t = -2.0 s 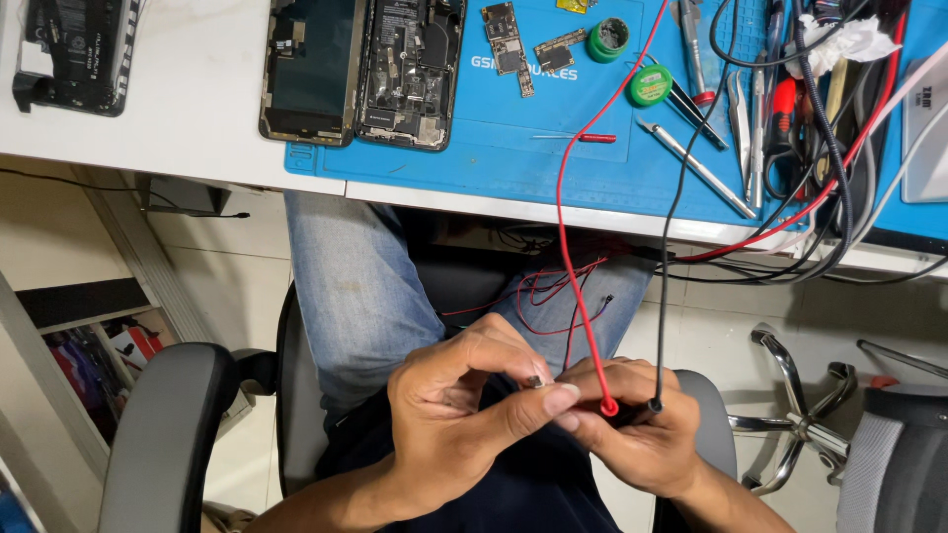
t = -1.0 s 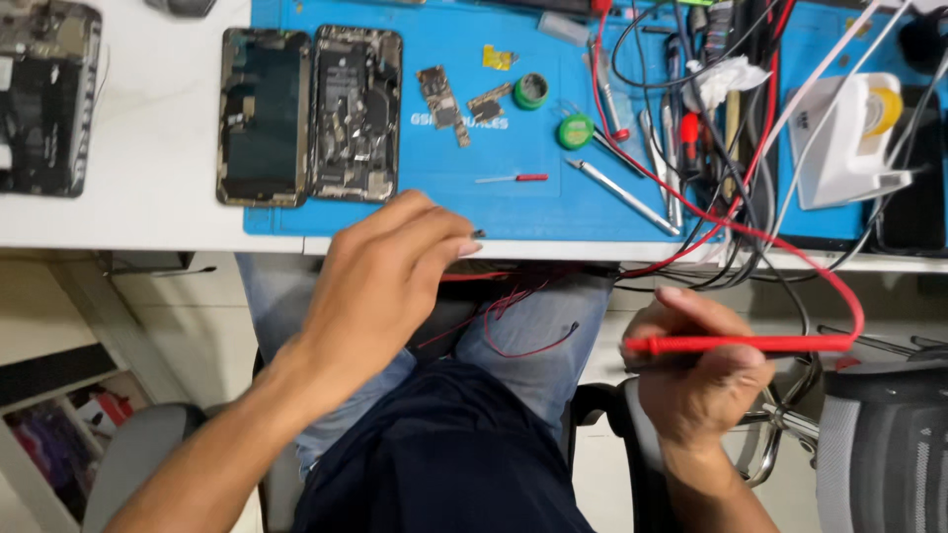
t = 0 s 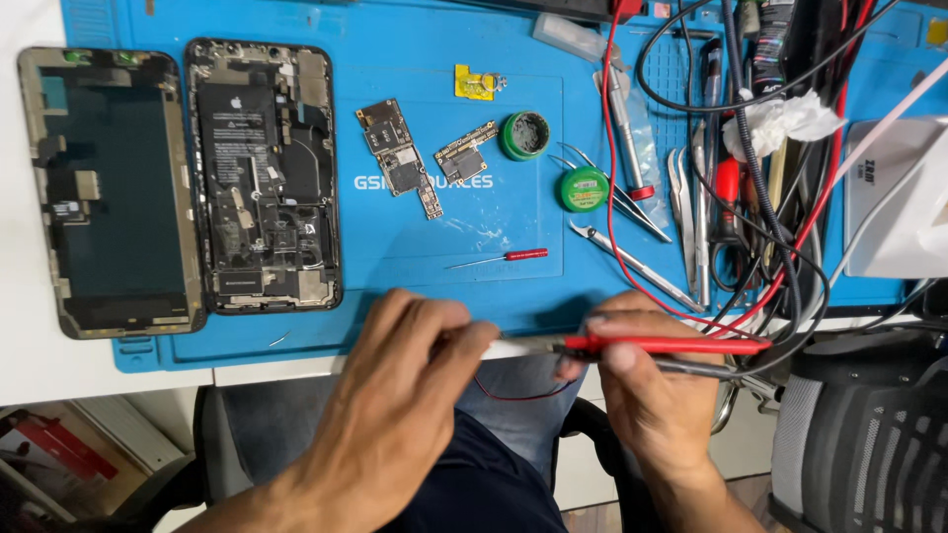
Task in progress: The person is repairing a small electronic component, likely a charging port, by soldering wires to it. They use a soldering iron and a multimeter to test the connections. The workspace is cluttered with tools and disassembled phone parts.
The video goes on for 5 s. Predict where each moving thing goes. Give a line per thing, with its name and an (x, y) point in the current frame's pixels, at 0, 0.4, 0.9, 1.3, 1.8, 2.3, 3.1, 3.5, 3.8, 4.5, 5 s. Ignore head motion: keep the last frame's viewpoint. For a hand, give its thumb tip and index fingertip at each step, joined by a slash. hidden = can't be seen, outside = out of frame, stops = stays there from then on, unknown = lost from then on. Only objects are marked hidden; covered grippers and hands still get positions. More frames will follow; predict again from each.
small metal connector with thin red wires: (496, 339) (524, 372) (527, 378) (533, 398) (542, 399) (544, 403) (502, 351) (511, 351) (523, 372) outside outside
red and black test probes: (659, 352) (661, 363) (667, 371) (691, 392) (681, 379) (679, 369) (647, 335) (623, 345) (631, 355) outside outside
left hand: (443, 349)/(482, 329) (485, 368)/(516, 360) (471, 370)/(518, 372) (523, 396)/(543, 373) (534, 403)/(546, 398) (530, 407)/(540, 406) (503, 361)/(502, 366) (506, 361)/(510, 356) (511, 386)/(513, 387) outside/(508, 482) outside/(524, 490)
right hand: (617, 352)/(598, 326) (630, 357)/(605, 342) (647, 367)/(619, 352) (687, 389)/(644, 366) (676, 371)/(640, 357) (662, 359)/(628, 350) (609, 316)/(575, 320) (566, 350)/(551, 331) (564, 353)/(554, 331) outside (696, 529)/(645, 490)

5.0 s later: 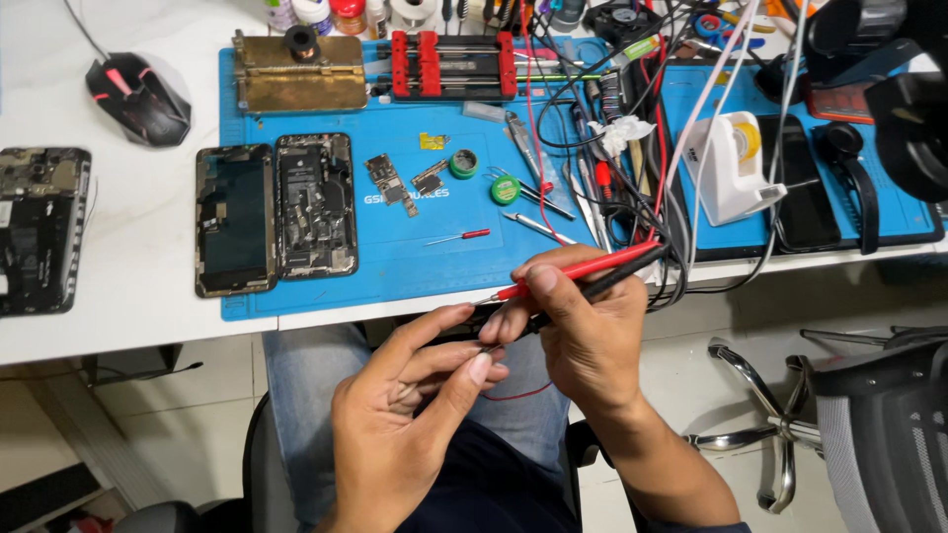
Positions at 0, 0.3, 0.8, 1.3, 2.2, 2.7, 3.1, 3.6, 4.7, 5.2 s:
small metal connector with thin red wires: (487, 349) (487, 347) (475, 341) (479, 340) (484, 347) (482, 347) (483, 346) (480, 347) (456, 362) (478, 414)
red and black test probes: (581, 277) (579, 279) (587, 279) (582, 276) (575, 282) (574, 284) (573, 284) (569, 284) (636, 340) hidden
left hand: (481, 365)/(466, 309) (483, 361)/(474, 346) (474, 353)/(454, 323) (473, 357)/(458, 314) (476, 364)/(460, 318) (475, 364)/(458, 320) (476, 366)/(459, 321) (475, 365)/(455, 320) (453, 380)/(433, 334) (478, 426)/(475, 411)
right hand: (535, 273)/(519, 277) (537, 271)/(523, 276) (539, 267)/(527, 272) (546, 264)/(529, 273) (534, 272)/(522, 281) (528, 275)/(519, 285) (525, 275)/(517, 289) (522, 275)/(511, 287) (594, 359)/(606, 386) (550, 451)/(550, 398)

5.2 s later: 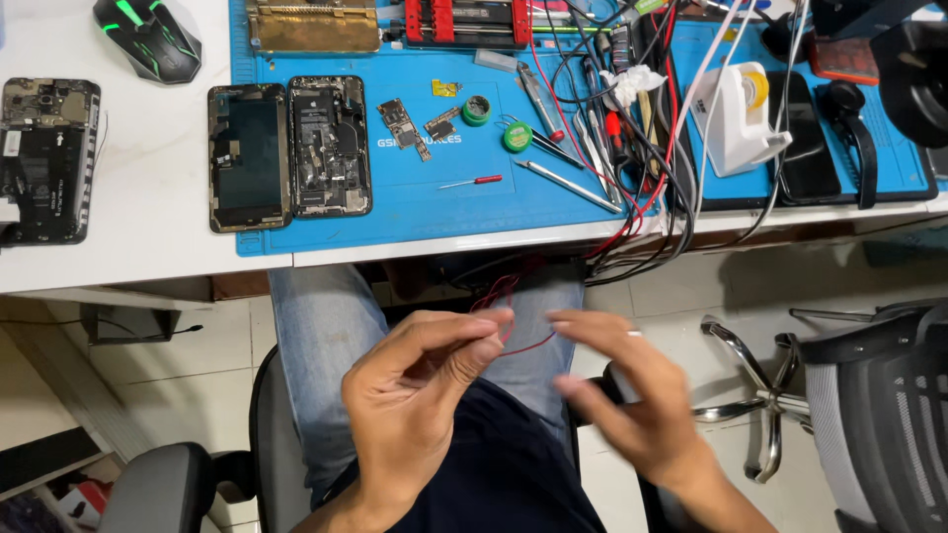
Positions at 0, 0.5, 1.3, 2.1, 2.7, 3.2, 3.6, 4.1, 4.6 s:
small metal connector with thin red wires: (498, 332) (475, 394) (433, 346) (432, 345) (432, 346) (447, 342) (467, 339) (469, 339) (483, 347)
silver craft knife with curved blade: (567, 185) (567, 185) (567, 185) (487, 372) (480, 357) (495, 351) (505, 347) (502, 348) (514, 357)
left hand: (497, 344)/(495, 329) (450, 397)/(457, 371) (412, 348)/(416, 327) (418, 333)/(419, 324) (413, 340)/(413, 334) (445, 356)/(438, 324) (463, 359)/(437, 325) (460, 350)/(449, 332) (467, 354)/(466, 351)
right hand: (561, 383)/(561, 333) (501, 403)/(500, 394) (559, 214)/(553, 204) (502, 377)/(486, 355) (497, 363)/(483, 342) (517, 355)/(504, 332) (524, 347)/(510, 332) (528, 352)/(505, 333) (557, 357)/(518, 346)

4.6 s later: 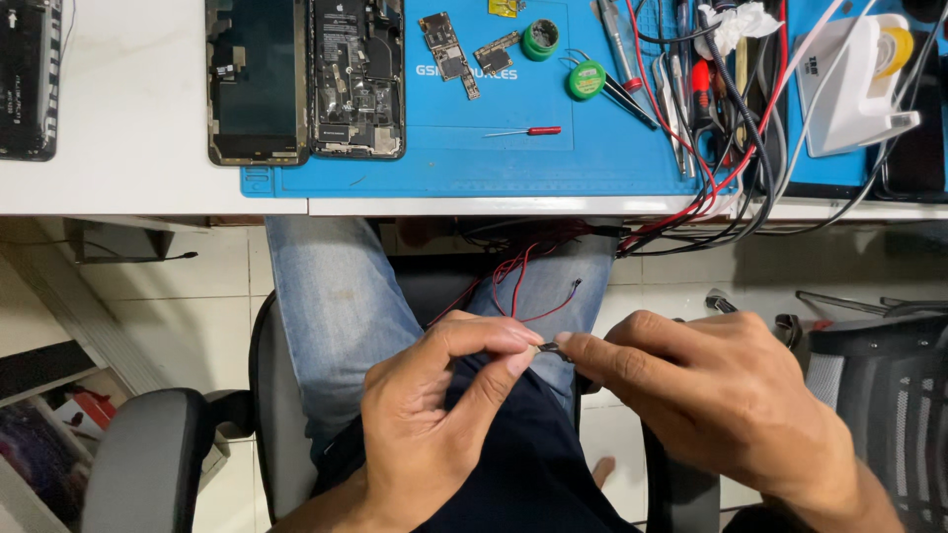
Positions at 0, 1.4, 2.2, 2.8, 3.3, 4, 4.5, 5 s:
small metal connector with thin red wires: (542, 346) (532, 354) (498, 332) (521, 338) (521, 341) stops
silver craft knife with curved blade: (566, 351) (544, 365) (552, 388) (548, 347) (545, 349) (572, 359) (557, 357) (566, 355)
left hand: (521, 351)/(522, 348) (516, 359)/(471, 357) (481, 331)/(431, 326) (503, 339)/(447, 320) (505, 339)/(469, 320) (501, 337)/(504, 339) stops
right hand: (617, 357)/(571, 339) (600, 374)/(552, 364) (612, 398)/(554, 382) (569, 357)/(558, 330) (568, 357)/(555, 331) (541, 364)/(529, 332) (524, 345)/(524, 337) (519, 347)/(520, 347)

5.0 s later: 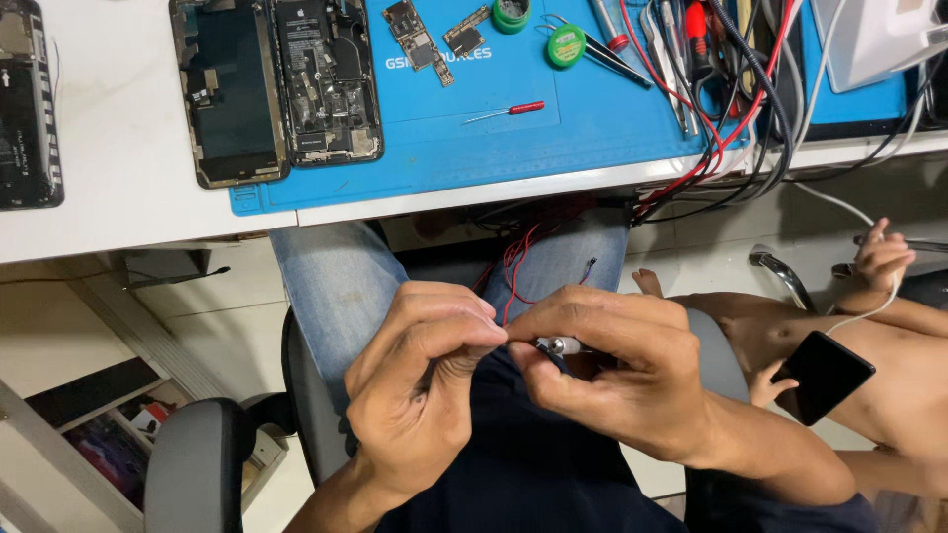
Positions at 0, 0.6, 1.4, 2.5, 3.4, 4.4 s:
small metal connector with thin red wires: (505, 336) (510, 340) (512, 331) (535, 335) (385, 386) (257, 398)
silver craft knife with curved blade: (560, 345) (568, 319) (579, 328) (585, 310) (453, 408) (342, 459)
left hand: (489, 333)/(498, 334) (494, 332)/(504, 338) (490, 320)/(504, 315) (513, 324)/(527, 325) (337, 458)/(371, 405) (237, 421)/(242, 404)
right hand: (515, 340)/(514, 341) (513, 333)/(517, 345) (530, 331)/(525, 331) (523, 331)/(540, 342) (415, 362)/(399, 351) (275, 397)/(274, 387)

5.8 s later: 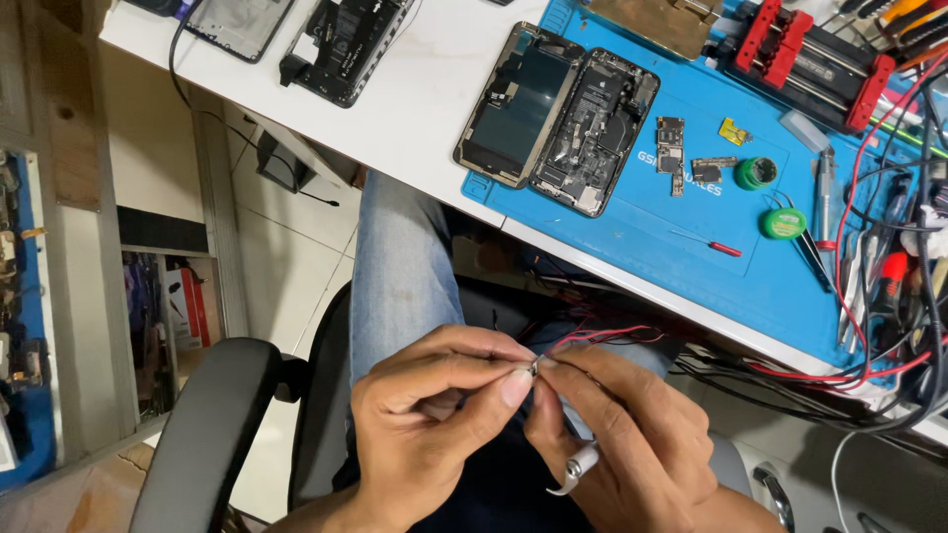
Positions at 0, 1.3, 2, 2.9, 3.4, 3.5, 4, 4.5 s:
small metal connector with thin red wires: (532, 367) (554, 394) (538, 381) (510, 366) (524, 362) (525, 356) (591, 273) (623, 211)
silver craft knife with curved blade: (582, 462) (682, 417) (629, 417) (589, 387) (669, 365) (673, 359) (737, 263) (759, 197)
left hand: (522, 376)/(526, 376) (536, 392)/(536, 393) (518, 375)/(521, 380) (509, 368)/(523, 370) (518, 363)/(526, 359) (515, 356)/(529, 356) (581, 263)/(586, 282) (612, 201)/(614, 227)
right hand: (536, 375)/(546, 372) (582, 394)/(583, 383) (528, 408)/(550, 369) (586, 393)/(588, 365) (601, 455)/(561, 337) (609, 445)/(564, 332) (639, 270)/(628, 254) (649, 210)/(663, 195)

